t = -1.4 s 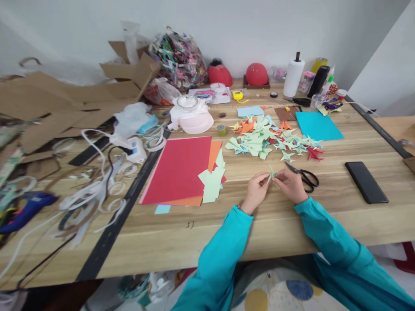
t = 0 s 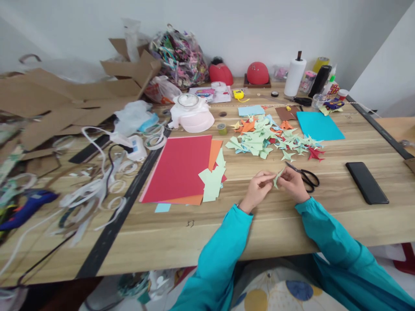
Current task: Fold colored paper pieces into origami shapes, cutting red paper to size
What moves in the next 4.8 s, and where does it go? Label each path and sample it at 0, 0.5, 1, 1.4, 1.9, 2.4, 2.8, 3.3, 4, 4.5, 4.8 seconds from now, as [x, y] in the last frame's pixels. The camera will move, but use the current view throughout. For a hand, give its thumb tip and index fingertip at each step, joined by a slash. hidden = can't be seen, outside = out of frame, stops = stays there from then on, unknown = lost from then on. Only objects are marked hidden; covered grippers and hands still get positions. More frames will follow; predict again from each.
light green origami star: [277, 179] [282, 184] [278, 187] [279, 186] [279, 187] [280, 192] [280, 192] [280, 191] [277, 186] [272, 179] [271, 181]
left hand: [273, 183]/[279, 177] [271, 177]/[273, 173] [277, 182]/[274, 183] [273, 182]/[274, 182] [274, 185]/[273, 183] [275, 191]/[273, 188] [271, 188]/[268, 187] [269, 186]/[268, 185] [275, 188]/[277, 183] [270, 179]/[272, 176] [274, 185]/[272, 181]
right hand: [275, 179]/[280, 179] [281, 181]/[281, 181] [280, 186]/[275, 184] [281, 187]/[274, 185] [279, 189]/[272, 186] [278, 193]/[273, 192] [278, 192]/[279, 194] [279, 191]/[279, 192] [276, 188]/[272, 185] [275, 181]/[278, 187] [273, 182]/[278, 188]

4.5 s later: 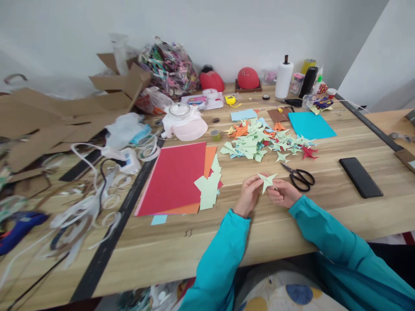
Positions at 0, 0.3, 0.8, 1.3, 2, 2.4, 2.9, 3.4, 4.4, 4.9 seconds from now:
left hand: [265, 181]/[267, 178] [269, 187]/[267, 183] [262, 180]/[258, 179] [263, 183]/[262, 171] [266, 179]/[267, 180] [271, 184]/[264, 178] [275, 187]/[269, 182] [274, 186]/[271, 190] [270, 187]/[269, 173] [274, 186]/[273, 178]
right hand: [270, 183]/[273, 188] [268, 184]/[273, 190] [271, 176]/[270, 180] [272, 177]/[276, 182] [270, 177]/[273, 181] [267, 181]/[270, 182] [269, 180]/[273, 186] [269, 181]/[274, 187] [271, 176]/[274, 181] [271, 183]/[270, 181]

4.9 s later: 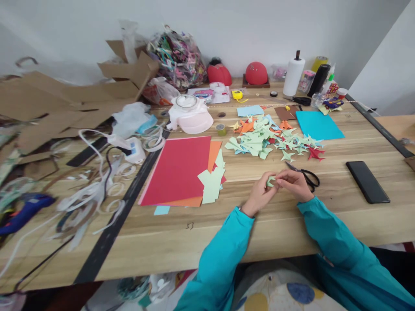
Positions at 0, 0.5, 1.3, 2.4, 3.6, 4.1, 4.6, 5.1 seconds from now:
left hand: [279, 185]/[278, 176] [277, 180]/[274, 180] [276, 179]/[271, 181] [275, 178]/[271, 180] [274, 175]/[272, 178] [272, 175]/[269, 180] [272, 178]/[268, 179] [275, 179]/[271, 181]

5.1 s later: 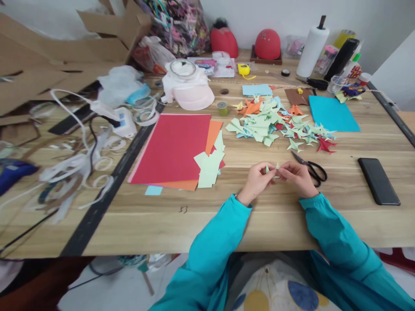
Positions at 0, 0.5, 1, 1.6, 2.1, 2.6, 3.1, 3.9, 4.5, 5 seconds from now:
right hand: [278, 169]/[279, 173] [277, 171]/[279, 174] [277, 171]/[280, 175] [278, 170]/[279, 173] [280, 168]/[281, 172] [279, 169]/[280, 172] [277, 170]/[279, 172] [278, 170]/[281, 173] [281, 166]/[284, 169] [283, 165]/[285, 163]

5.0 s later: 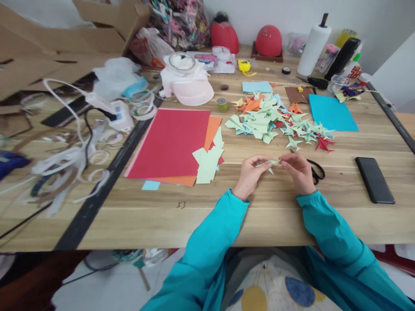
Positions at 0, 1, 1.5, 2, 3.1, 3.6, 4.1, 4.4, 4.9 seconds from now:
right hand: [282, 162]/[284, 161] [277, 166]/[274, 166] [278, 165]/[274, 167] [276, 166]/[275, 163] [277, 166]/[274, 162] [274, 167]/[271, 163] [278, 166]/[274, 167] [276, 167]/[275, 162] [279, 164]/[282, 156]

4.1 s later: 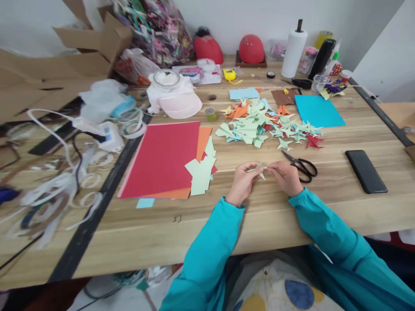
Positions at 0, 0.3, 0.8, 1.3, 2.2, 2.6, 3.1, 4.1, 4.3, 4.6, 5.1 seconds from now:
right hand: [269, 169]/[265, 170] [267, 170]/[266, 165] [270, 167]/[272, 158] [274, 159]/[275, 163] [269, 166]/[272, 162] [269, 167]/[272, 161] [270, 165]/[272, 161] [271, 164]/[273, 167] [274, 163]/[271, 164] [264, 172]/[266, 168] [267, 172]/[269, 173]

